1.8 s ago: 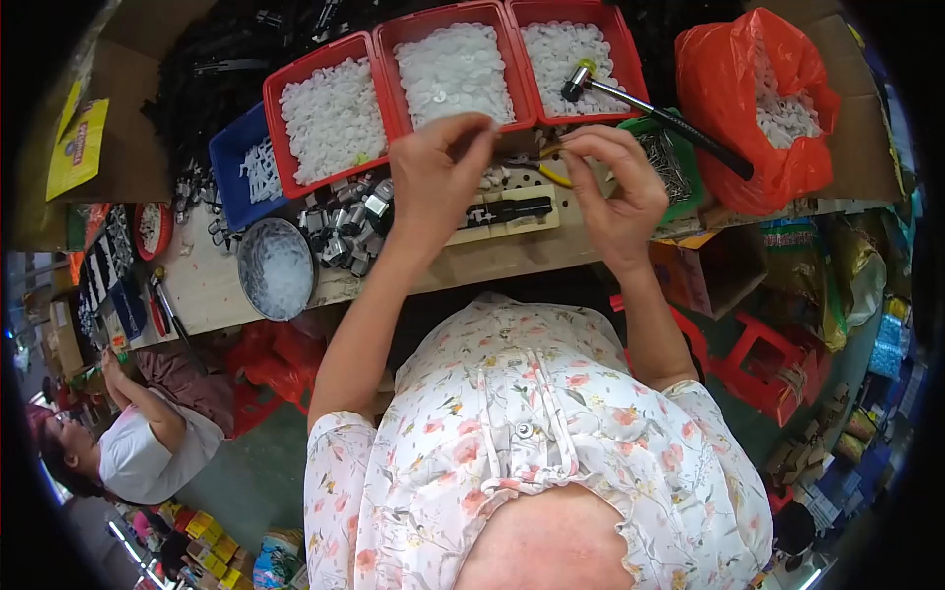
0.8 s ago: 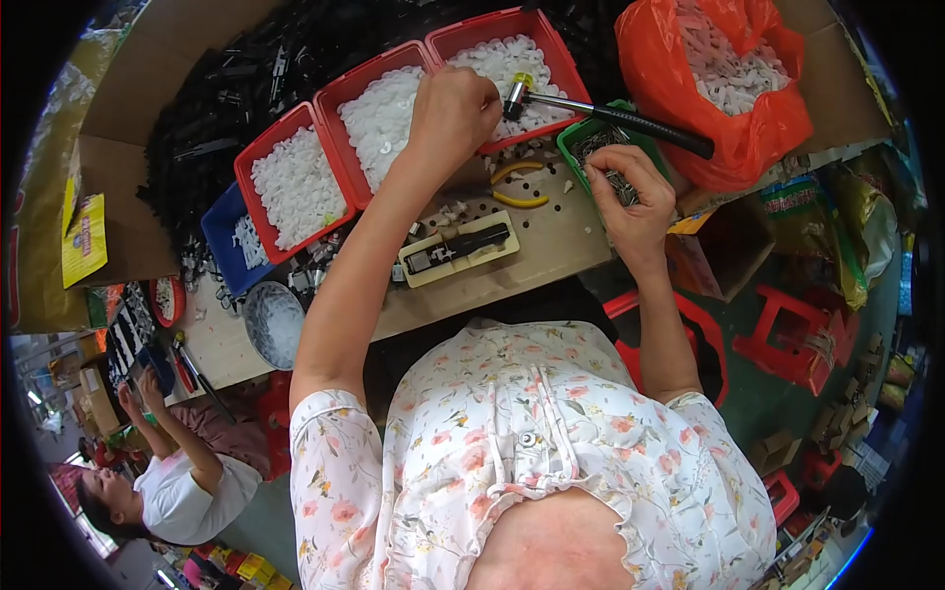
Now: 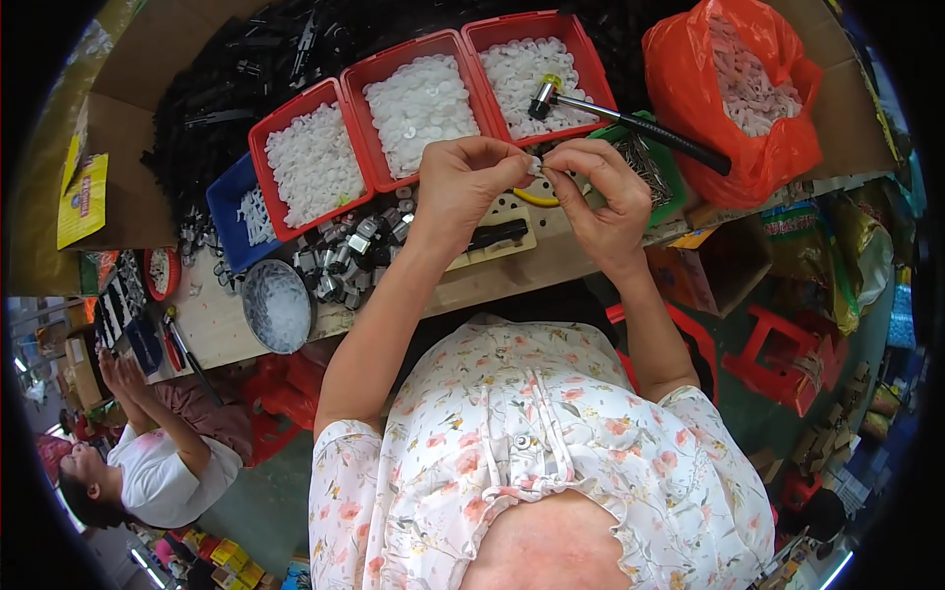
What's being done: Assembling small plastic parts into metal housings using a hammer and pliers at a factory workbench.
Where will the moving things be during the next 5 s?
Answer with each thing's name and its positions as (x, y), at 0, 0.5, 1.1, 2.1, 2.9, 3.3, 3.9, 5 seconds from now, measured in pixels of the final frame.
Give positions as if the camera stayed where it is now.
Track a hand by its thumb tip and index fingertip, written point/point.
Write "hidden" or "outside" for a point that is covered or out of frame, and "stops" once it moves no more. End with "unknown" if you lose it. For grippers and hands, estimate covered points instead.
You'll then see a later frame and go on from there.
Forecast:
small white plastic gear: (534, 165) (523, 171) (521, 182) (475, 235) (469, 233) hidden hidden hidden
left hand: (527, 159)/(527, 159) (515, 165)/(515, 164) (506, 172)/(512, 172) (465, 266)/(460, 246) (468, 270)/(475, 244) (471, 273)/(475, 250) (474, 278)/(476, 252) (249, 196)/(247, 195)
right hand: (551, 169)/(552, 157) (544, 175)/(544, 161) (538, 187)/(533, 167) (496, 241)/(489, 229) (493, 237)/(483, 220) (504, 248)/(488, 231) (739, 70)/(744, 56) (768, 81)/(768, 69)

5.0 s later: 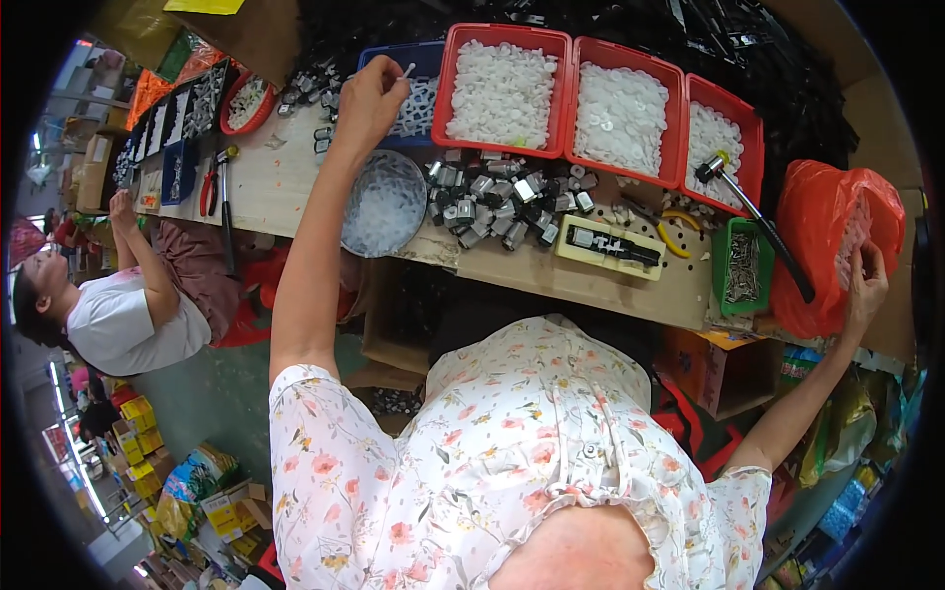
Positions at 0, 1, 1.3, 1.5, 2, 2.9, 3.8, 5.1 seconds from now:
thin white plastic rod: (408, 71) (410, 180) (516, 206) (559, 219) (583, 238) (618, 247) (628, 248) hidden
white plastic lever piece: hidden (844, 221) (610, 243) (603, 240) (611, 250) (648, 257) stops
left hand: (406, 81)/(399, 79) (400, 188)/(398, 179) (493, 212)/(488, 200) (540, 222)/(538, 210) (574, 239)/(579, 226) (609, 257)/(611, 237) (612, 256)/(621, 245) (616, 245)/(623, 222)
right hand: (856, 249)/(859, 240) (846, 239)/(852, 216) (622, 249)/(620, 230) (608, 243)/(602, 229) (621, 250)/(609, 242) (644, 284)/(651, 252) (645, 274)/(651, 249) (785, 117)/(785, 108)

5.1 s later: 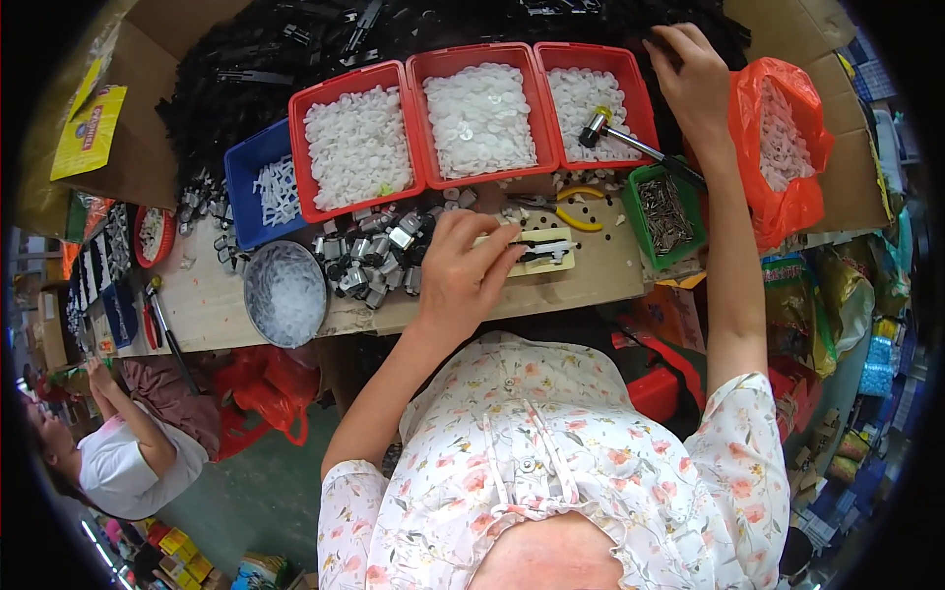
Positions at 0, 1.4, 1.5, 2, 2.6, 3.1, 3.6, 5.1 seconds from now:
small hammer with black handle: (664, 159) (664, 159) (664, 159) (667, 157) (629, 229) (576, 242) (548, 262) (620, 251)
left hand: (514, 251)/(511, 227) (479, 254)/(475, 232) (508, 271)/(512, 244) (505, 276)/(513, 245) (509, 269)/(512, 241) (522, 294)/(523, 255) (525, 298)/(529, 258) (520, 268)/(514, 242)
right hand: (653, 42)/(650, 33) (528, 261)/(523, 235) (531, 262)/(524, 236) (629, 135)/(629, 121) (605, 253)/(607, 228) (574, 252)/(568, 220) (521, 258)/(497, 225) (615, 252)/(618, 237)

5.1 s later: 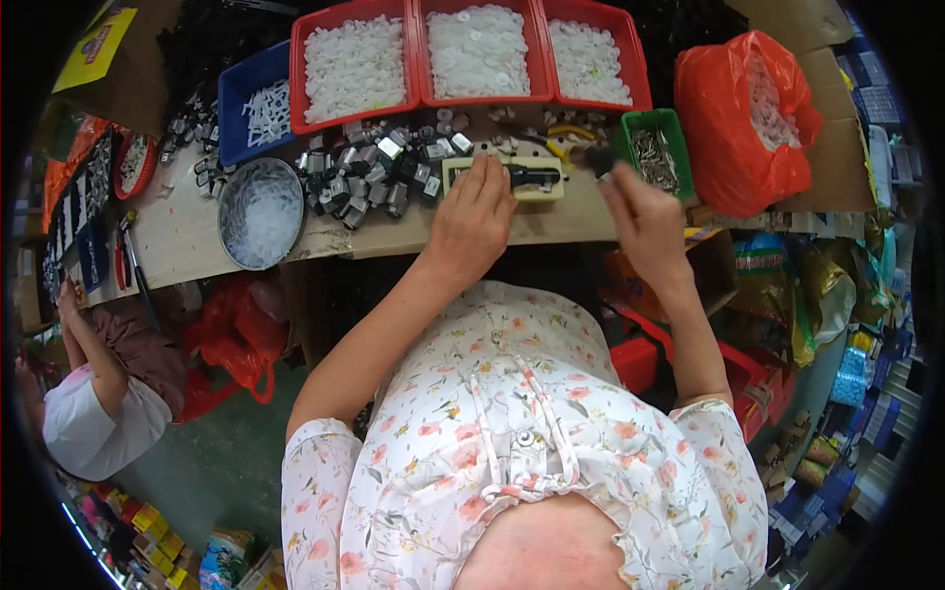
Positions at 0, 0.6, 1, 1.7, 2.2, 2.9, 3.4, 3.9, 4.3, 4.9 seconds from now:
small hammer with black handle: (613, 180) (662, 102) (656, 110) stops
yellow-handled pliers: (552, 140) (552, 140) (552, 140) (563, 150) (585, 154) (581, 182) (574, 260) (568, 223) (561, 237) (584, 161)
long black housing half: hidden hidden (506, 132) (457, 137) (492, 149) (508, 179) (491, 289) (502, 224) (496, 228) hidden
long black housing cover: (517, 177) (517, 177) (507, 128) (455, 135) (490, 147) (505, 177) (487, 289) (499, 222) (494, 226) hidden
white plastic lever piece: hidden hidden (539, 97) (422, 74) (499, 133) (529, 164) (532, 251) (521, 212) (516, 218) hidden
left hand: (508, 200)/(504, 171) (508, 191)/(511, 162) (506, 152)/(504, 112) (469, 86)/(471, 107) (527, 148)/(502, 161) (547, 188)/(516, 176) (535, 251)/(522, 288) (541, 235)/(523, 224) (532, 245)/(513, 229) (411, 268)/(401, 243)
right hand: (607, 185)/(610, 171) (644, 86)/(649, 70) (604, 134)/(604, 117) (570, 161)/(576, 150) (611, 185)/(593, 160) (604, 208)/(592, 185) (589, 266)/(589, 257) (595, 249)/(577, 219) (576, 259)/(561, 235) (586, 186)/(575, 185)

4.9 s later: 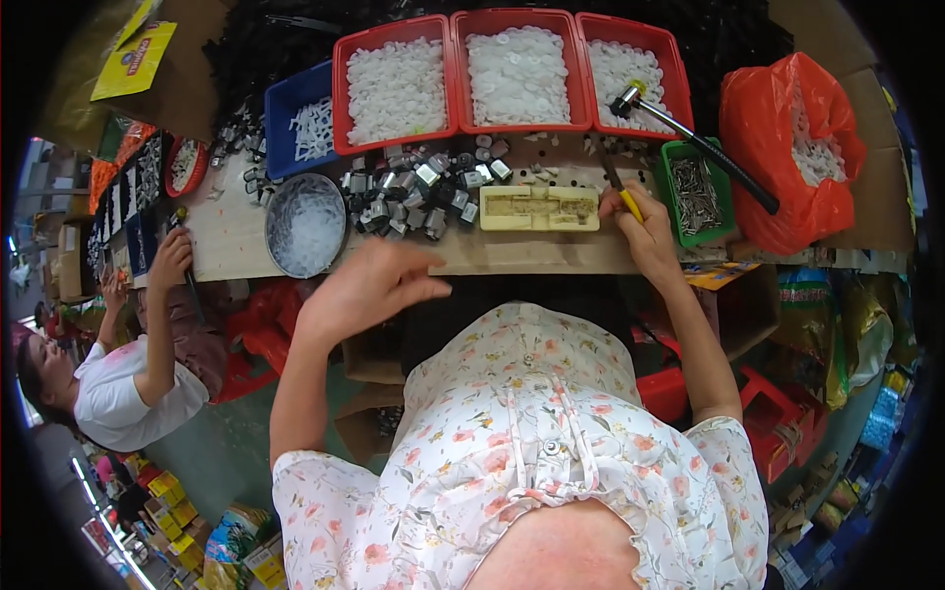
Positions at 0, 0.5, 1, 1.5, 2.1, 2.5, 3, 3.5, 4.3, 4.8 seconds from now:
yellow-handled pliers: (622, 190) (616, 161) (611, 185) (607, 179) (602, 170) stops
long black housing half: hidden hidden hidden (567, 122) (539, 206) (528, 203) (498, 205) (517, 207) (536, 205) (543, 204)
small silver motor: hidden hidden hidden hidden hidden hidden (472, 199) (493, 205) stops
left hand: (442, 291)/(435, 265) outside outside (505, 162)/(504, 138) (419, 214)/(413, 193) (418, 200)/(409, 184) (453, 196)/(455, 185) (476, 228)/(473, 206) (492, 234)/(490, 208) (408, 92)/(403, 86)
right hand: (623, 216)/(612, 214) (613, 178)/(620, 162) (607, 200)/(619, 184) (577, 172)/(581, 140) (571, 232)/(557, 211) (558, 233)/(542, 207) (479, 226)/(484, 189) (518, 220)/(510, 193) (571, 210)/(565, 186) (690, 187)/(692, 179)

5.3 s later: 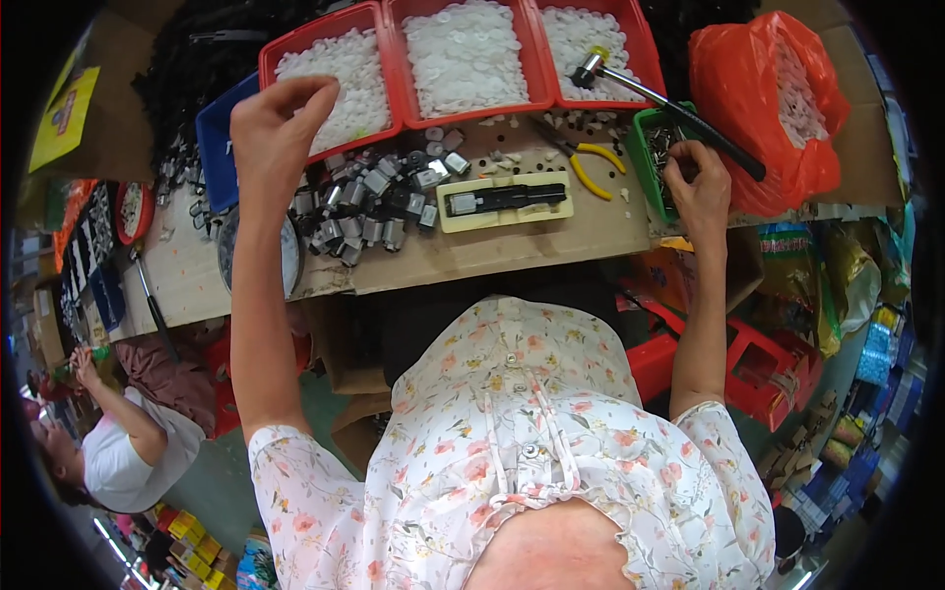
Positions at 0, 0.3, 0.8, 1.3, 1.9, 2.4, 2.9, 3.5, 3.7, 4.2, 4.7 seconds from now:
small white plastic gear: hidden (435, 170) (480, 200) (541, 203) (524, 212) (526, 210) (500, 209) (483, 201) (484, 200) hidden hidden
thin metal pin: hidden hidden hidden (565, 198) (538, 212) (532, 215) hidden hidden hidden hidden hidden
left hand: (327, 87)/(331, 94) (407, 163)/(411, 151) (457, 198)/(456, 188) (518, 198)/(515, 188) (503, 204)/(501, 192) (508, 210)/(507, 198) (489, 227)/(481, 195) (487, 238)/(491, 211) (492, 235)/(489, 207) (487, 162)/(483, 151) (487, 80)/(479, 76)
right hand: (676, 159)/(677, 150) (658, 159)/(660, 154) (676, 156)/(678, 152) (586, 197)/(587, 189) (550, 215)/(556, 203) (543, 219)/(547, 209) (517, 209)/(514, 194) (506, 199)/(502, 184) (510, 195)/(509, 182) (673, 171)/(675, 161) (673, 166)/(675, 156)

